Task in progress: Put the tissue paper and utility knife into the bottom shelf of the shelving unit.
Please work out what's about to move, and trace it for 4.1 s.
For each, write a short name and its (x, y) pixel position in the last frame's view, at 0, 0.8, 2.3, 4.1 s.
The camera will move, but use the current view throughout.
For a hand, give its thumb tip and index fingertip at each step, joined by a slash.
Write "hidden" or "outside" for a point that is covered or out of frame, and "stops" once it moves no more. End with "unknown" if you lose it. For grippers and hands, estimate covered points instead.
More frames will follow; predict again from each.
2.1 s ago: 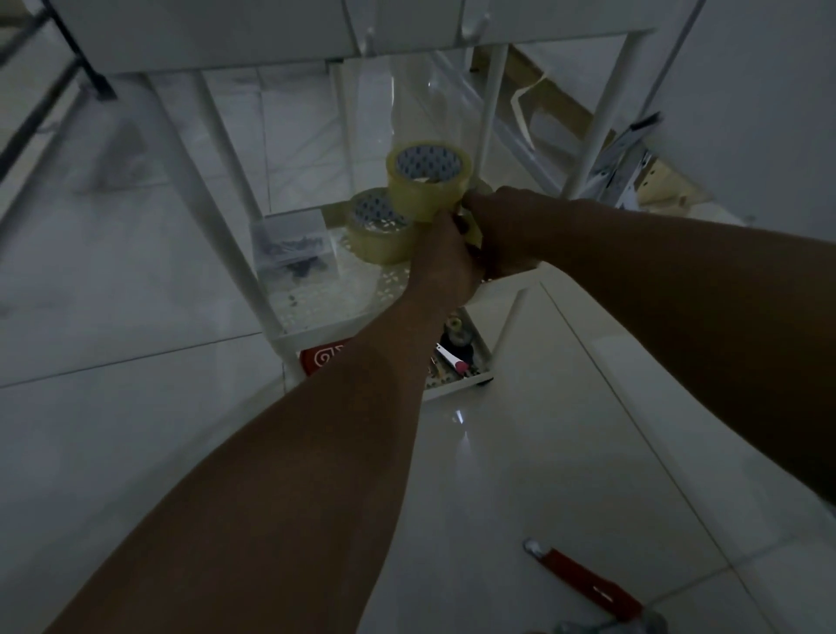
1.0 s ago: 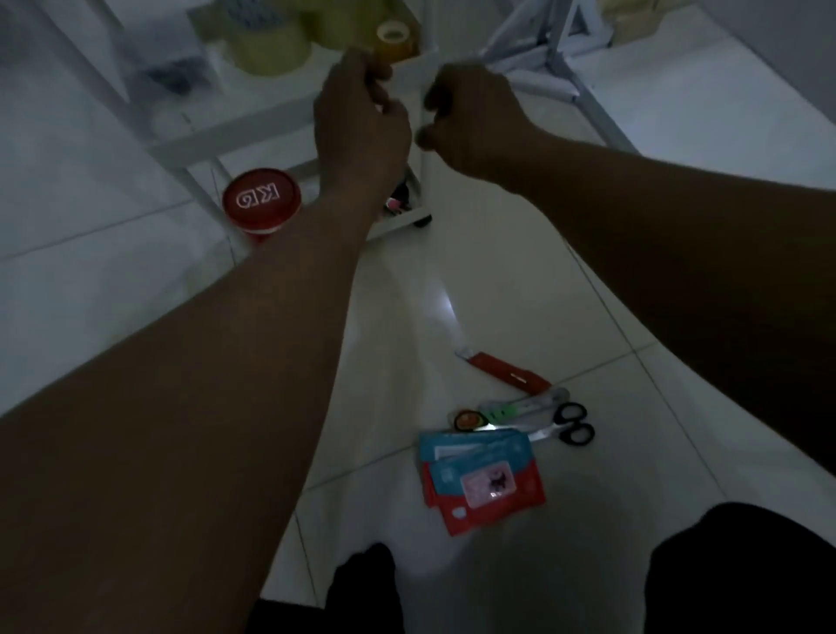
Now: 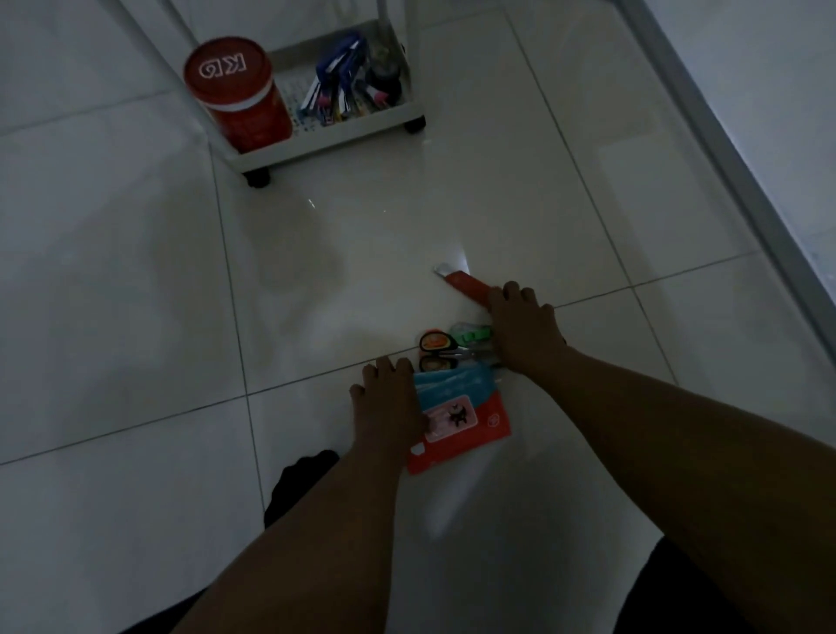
red and blue tissue packs: (452, 416) (440, 426) (362, 268) outside
red utility knife: (470, 286) (464, 323) (438, 260) hidden
left hand: (426, 417)/(406, 370) (415, 414)/(417, 386) (348, 290)/(342, 257) unknown
right hand: (500, 330)/(496, 294) (494, 334)/(486, 315) (432, 261)/(422, 256) unknown

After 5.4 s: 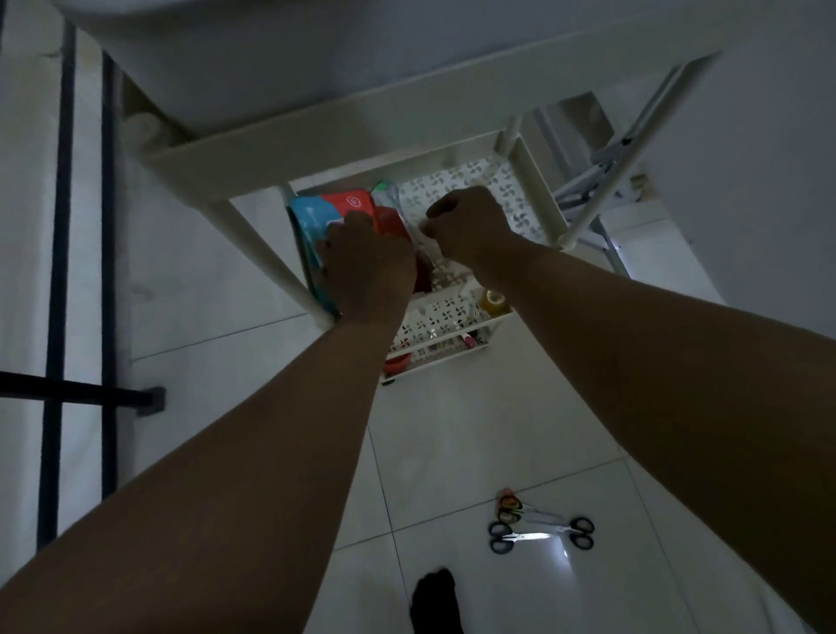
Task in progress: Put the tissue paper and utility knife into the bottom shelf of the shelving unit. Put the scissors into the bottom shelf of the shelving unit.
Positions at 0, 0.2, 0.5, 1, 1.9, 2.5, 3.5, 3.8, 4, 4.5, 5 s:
red and blue tissue packs: (334, 229) (359, 264) stops
bunch of black- and orange-handled scissors: (539, 527) (539, 527) (539, 527) (545, 529) (522, 499) (509, 508) (513, 499) (516, 498) (515, 500) (508, 491) (490, 465)
left hand: (380, 223)/(362, 216) (448, 249)/(448, 231) (531, 418)/(537, 424) (545, 566)/(529, 537) (518, 533)/(502, 504) (524, 521)/(504, 514) (525, 501)/(506, 495) (522, 499)/(509, 497) (520, 500)/(517, 498) (514, 487)/(514, 490) (490, 460)/(491, 457)
right hand: (432, 229)/(434, 228) (466, 242)/(459, 248) (565, 404)/(560, 405) (585, 557)/(588, 545) (569, 528)/(568, 517) (530, 538)/(540, 537) (534, 526)/(536, 525) (537, 521)/(538, 521) (531, 510)/(541, 507) (521, 500)/(514, 498) (506, 475)/(501, 468)

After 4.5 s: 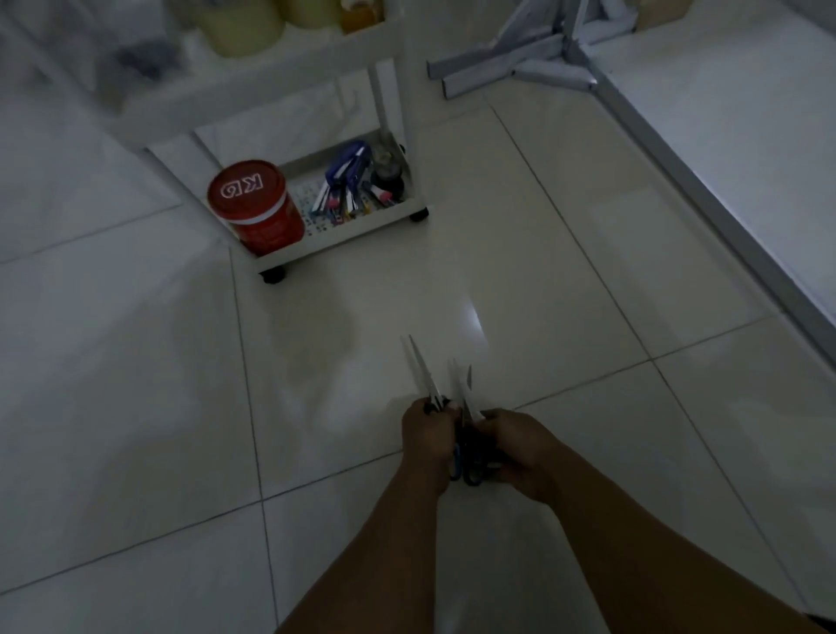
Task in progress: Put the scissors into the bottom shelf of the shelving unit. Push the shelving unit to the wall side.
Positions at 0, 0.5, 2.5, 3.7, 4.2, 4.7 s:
bunch of black- and orange-handled scissors: (457, 422) (376, 333) hidden hidden hidden hidden
left hand: (458, 404)/(461, 412) (389, 332)/(395, 332) outside unknown
right hand: (468, 423)/(459, 423) (415, 353)/(412, 348) outside unknown

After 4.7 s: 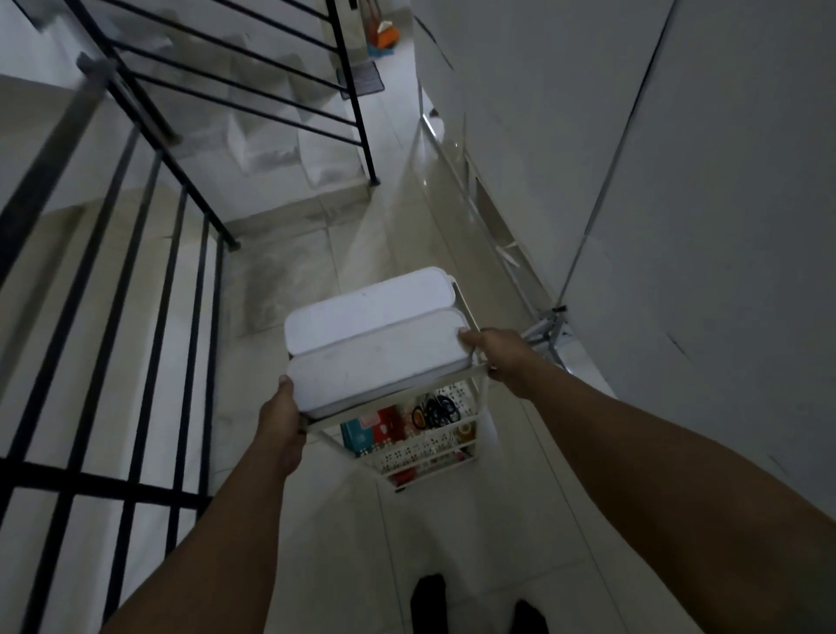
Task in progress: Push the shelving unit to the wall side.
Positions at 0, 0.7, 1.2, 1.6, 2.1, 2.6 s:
white wheeled shelving unit: (392, 386) (423, 381) (482, 394) (522, 421) (559, 468) (588, 514)
left hand: (289, 370)/(301, 381) (326, 348)/(333, 361) (400, 325)/(397, 339) (454, 329)/(451, 342) (514, 348)/(515, 365) (574, 374)/(574, 393)
right hand: (457, 325)/(463, 343) (499, 339)/(512, 343) (579, 383)/(587, 388) (636, 441)/(652, 454) (682, 538)/(695, 552) outside

